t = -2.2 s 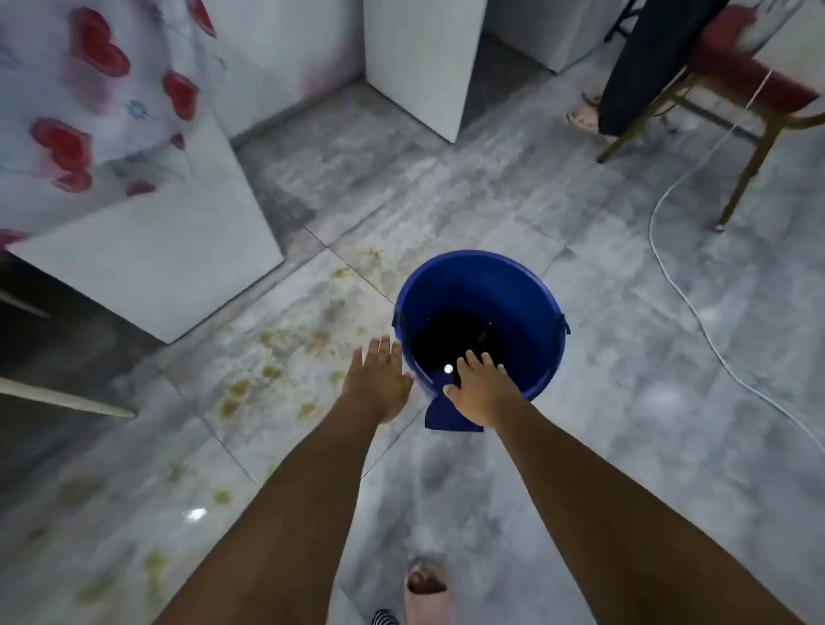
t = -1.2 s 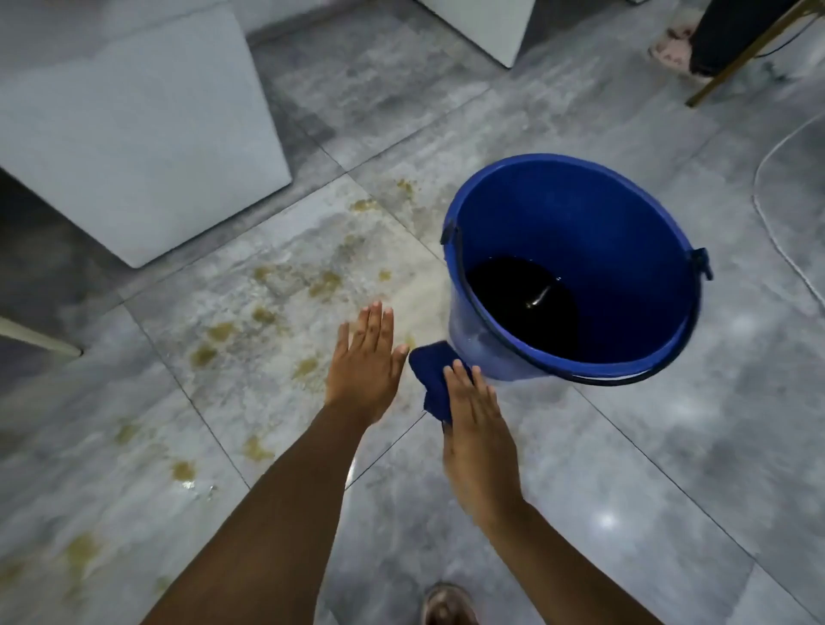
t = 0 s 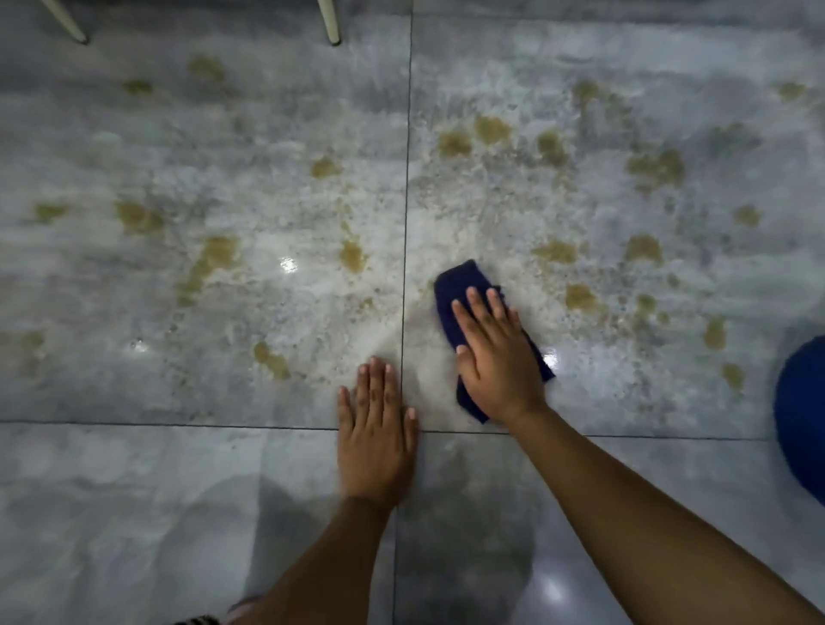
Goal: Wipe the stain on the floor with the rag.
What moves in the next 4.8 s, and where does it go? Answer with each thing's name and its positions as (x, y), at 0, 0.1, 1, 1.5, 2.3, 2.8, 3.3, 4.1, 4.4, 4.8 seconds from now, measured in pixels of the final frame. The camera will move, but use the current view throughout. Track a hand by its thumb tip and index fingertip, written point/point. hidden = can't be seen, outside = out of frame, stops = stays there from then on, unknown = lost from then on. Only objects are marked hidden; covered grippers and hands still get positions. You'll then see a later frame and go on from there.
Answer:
dark blue rag: (486, 341) (495, 350) (580, 367) (653, 417) (720, 360) (722, 376) (717, 403) (626, 294) (567, 291) (584, 288)
left hand: (407, 403)/(385, 365) (404, 388)/(380, 349) (468, 339)/(447, 298) (505, 281)/(488, 238) (509, 282)/(490, 237) (510, 283)/(489, 238) (509, 282)/(488, 237) (482, 265)/(461, 221) stops
right hand: (463, 345)/(460, 304) (469, 350)/(470, 311) (542, 349)/(561, 320) (608, 392)/(641, 373) (691, 337)/(729, 323) (704, 351)/(747, 346) (700, 377)/(743, 378) (577, 286)/(589, 256) (510, 299)/(508, 263) (538, 290)/(549, 260)

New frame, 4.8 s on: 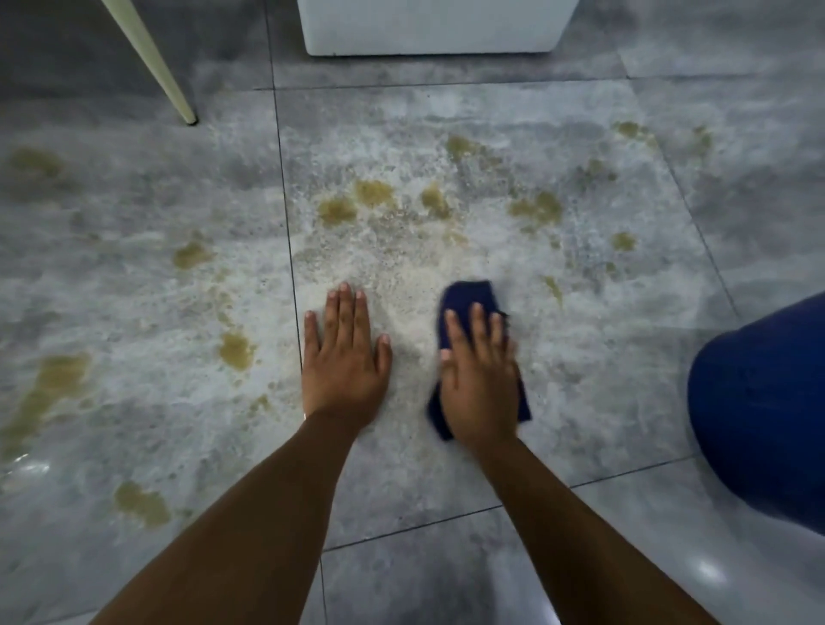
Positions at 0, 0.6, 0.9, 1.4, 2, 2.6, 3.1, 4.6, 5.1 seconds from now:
dark blue rag: (477, 361) (483, 309) (559, 352) (495, 375) (574, 329) (639, 260) (662, 261) (711, 194) (689, 218)
left hand: (381, 334)/(353, 289) (383, 335)/(355, 291) (382, 335)/(354, 290) (379, 335)/(351, 291) (434, 324)/(404, 284) (531, 269)/(497, 227) (538, 255)/(504, 212) stops
right hand: (449, 350)/(455, 314) (456, 298)/(470, 266) (546, 328)/(573, 306) (478, 353)/(509, 328) (549, 312)/(560, 285) (629, 239)/(649, 218) (656, 239)/(680, 228) (706, 174)/(736, 178) (684, 199)/(714, 201)

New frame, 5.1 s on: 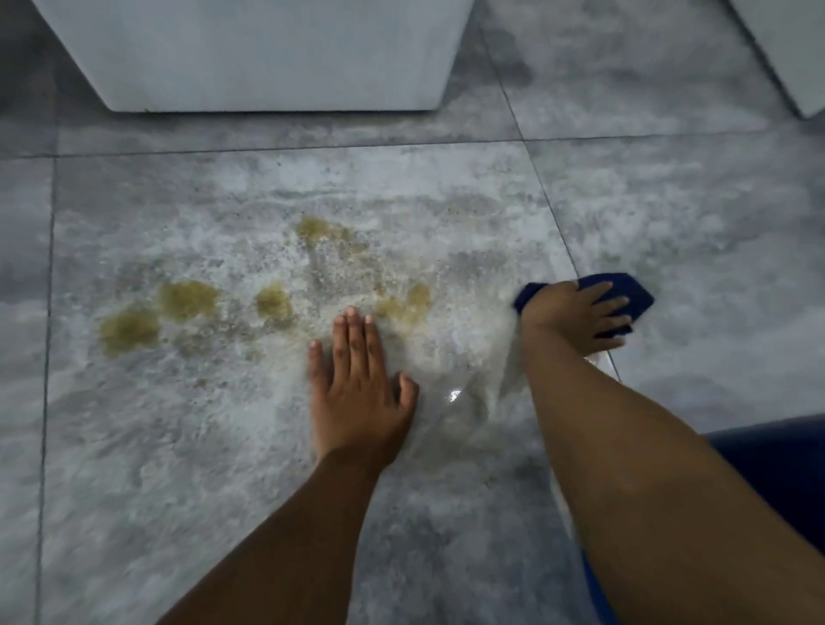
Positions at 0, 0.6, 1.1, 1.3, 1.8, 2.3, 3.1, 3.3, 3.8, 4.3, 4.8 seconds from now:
dark blue rag: (586, 305) (577, 307) (568, 329) (542, 390) (395, 423) (363, 330) (488, 429) (492, 354) (421, 380) (352, 389) (273, 376)
left hand: (399, 372)/(359, 319) (402, 371)/(363, 315) (403, 370)/(361, 313) (400, 367)/(355, 314) (270, 473)/(220, 416) (279, 467)/(230, 413) (278, 472)/(229, 415) (279, 469)/(229, 413) (253, 482)/(201, 422) (99, 510)/(33, 458) (94, 512)/(34, 455)
right hand: (579, 287)/(612, 286) (566, 290)/(598, 282) (557, 315)/(589, 300) (529, 363)/(569, 347) (360, 424)/(363, 369) (328, 334)/(329, 289) (461, 401)/(501, 382) (467, 335)/(494, 307) (388, 380)/(394, 337) (314, 394)/(312, 348) (232, 388)/(223, 342)

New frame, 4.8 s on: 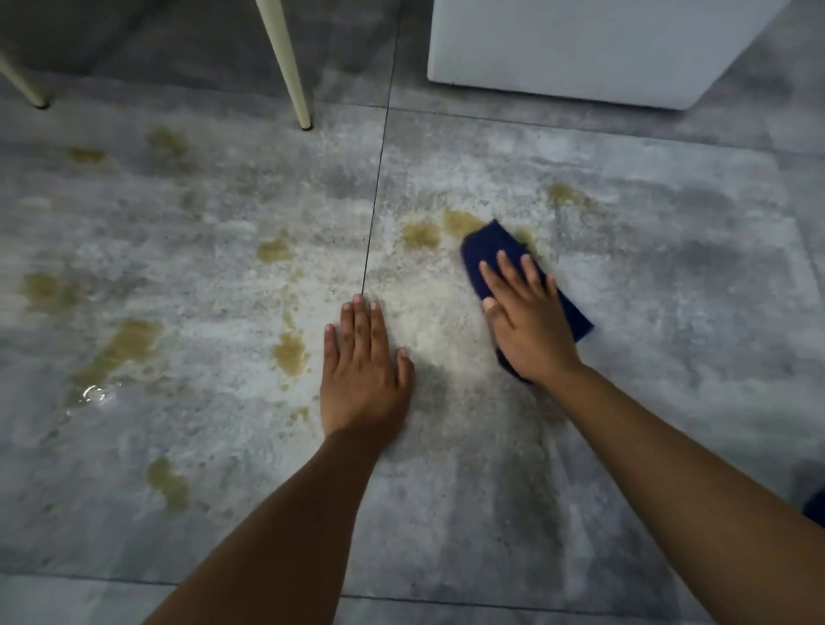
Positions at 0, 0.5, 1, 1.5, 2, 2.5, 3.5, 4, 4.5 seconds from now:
dark blue rag: (520, 299) (476, 258) (489, 224) (586, 294) (591, 253) (610, 229) (567, 477) (515, 529) (395, 588)
left hand: (399, 349)/(367, 300) (399, 348)/(366, 299) (401, 351)/(368, 302) (424, 299)/(393, 243) (437, 281)/(404, 234) (438, 279)/(405, 232) (398, 348)/(371, 301) (357, 471)/(333, 419) (224, 566)/(195, 511)
right hand: (488, 299)/(484, 263) (453, 256)/(443, 225) (462, 214)/(468, 187) (568, 272)/(590, 248) (574, 234)/(592, 211) (595, 208)/(614, 189) (545, 449)/(573, 422) (485, 508)/(505, 465) (349, 587)/(359, 519)

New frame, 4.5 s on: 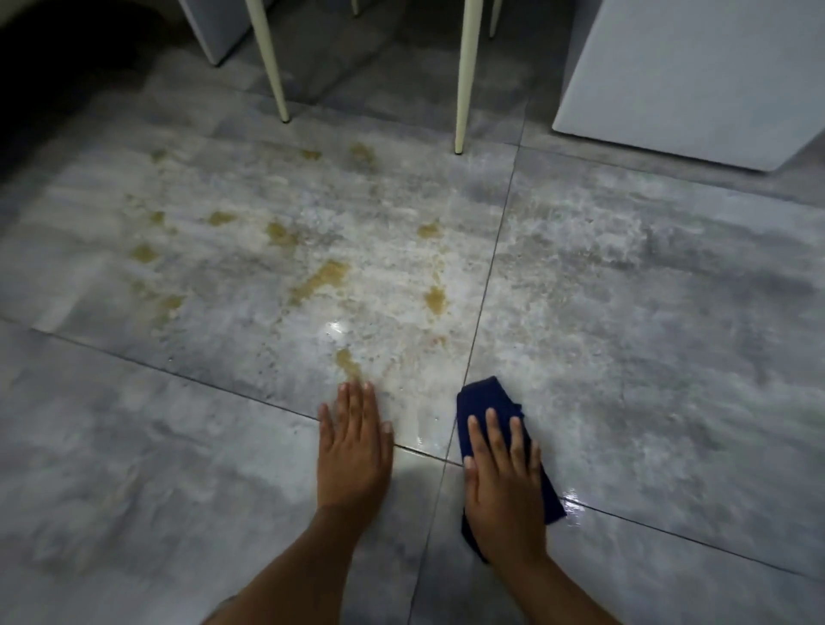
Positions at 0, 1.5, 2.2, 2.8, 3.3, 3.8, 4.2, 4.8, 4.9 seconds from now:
dark blue rag: (501, 466) (311, 404) (345, 309) (416, 363) (440, 359) (430, 300) (442, 271) (444, 249) (422, 231)
left hand: (384, 424)/(364, 387) (254, 414)/(225, 385) (258, 409)/(225, 378) (276, 405)/(222, 384) (348, 326)/(304, 304) (349, 308)/(307, 292) stops
right hand: (472, 453)/(474, 421) (288, 415)/(269, 392) (316, 312)/(313, 285) (387, 358)/(401, 330) (414, 351)/(427, 323) (405, 297)/(410, 271) (421, 267)/(430, 242) (424, 239)/(439, 219) (401, 229)/(408, 208)

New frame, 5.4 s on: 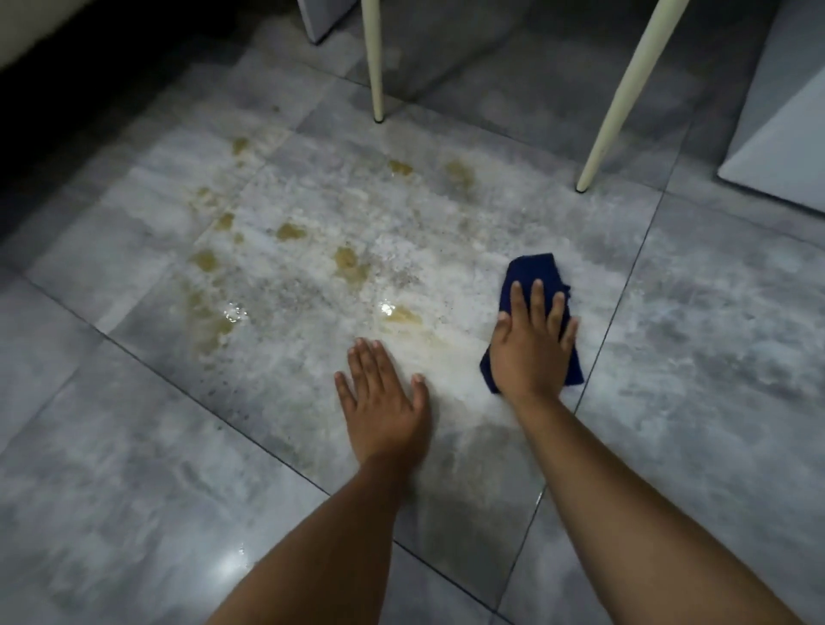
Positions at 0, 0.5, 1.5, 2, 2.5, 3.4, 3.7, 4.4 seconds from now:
dark blue rag: (532, 325) (445, 362) (391, 346) (456, 318) (494, 226) (453, 174) (503, 222) (560, 267)
left hand: (413, 374)/(369, 341) (311, 375)/(285, 335) (311, 383)/(295, 352) (380, 338)/(359, 309) (404, 313)/(380, 280) stops
right hand: (506, 316)/(521, 286) (418, 356)/(433, 324) (364, 339)/(372, 304) (428, 312)/(433, 280) (469, 220)/(474, 197) (428, 169)/(437, 147) (483, 206)/(506, 186) (540, 249)/(564, 230)

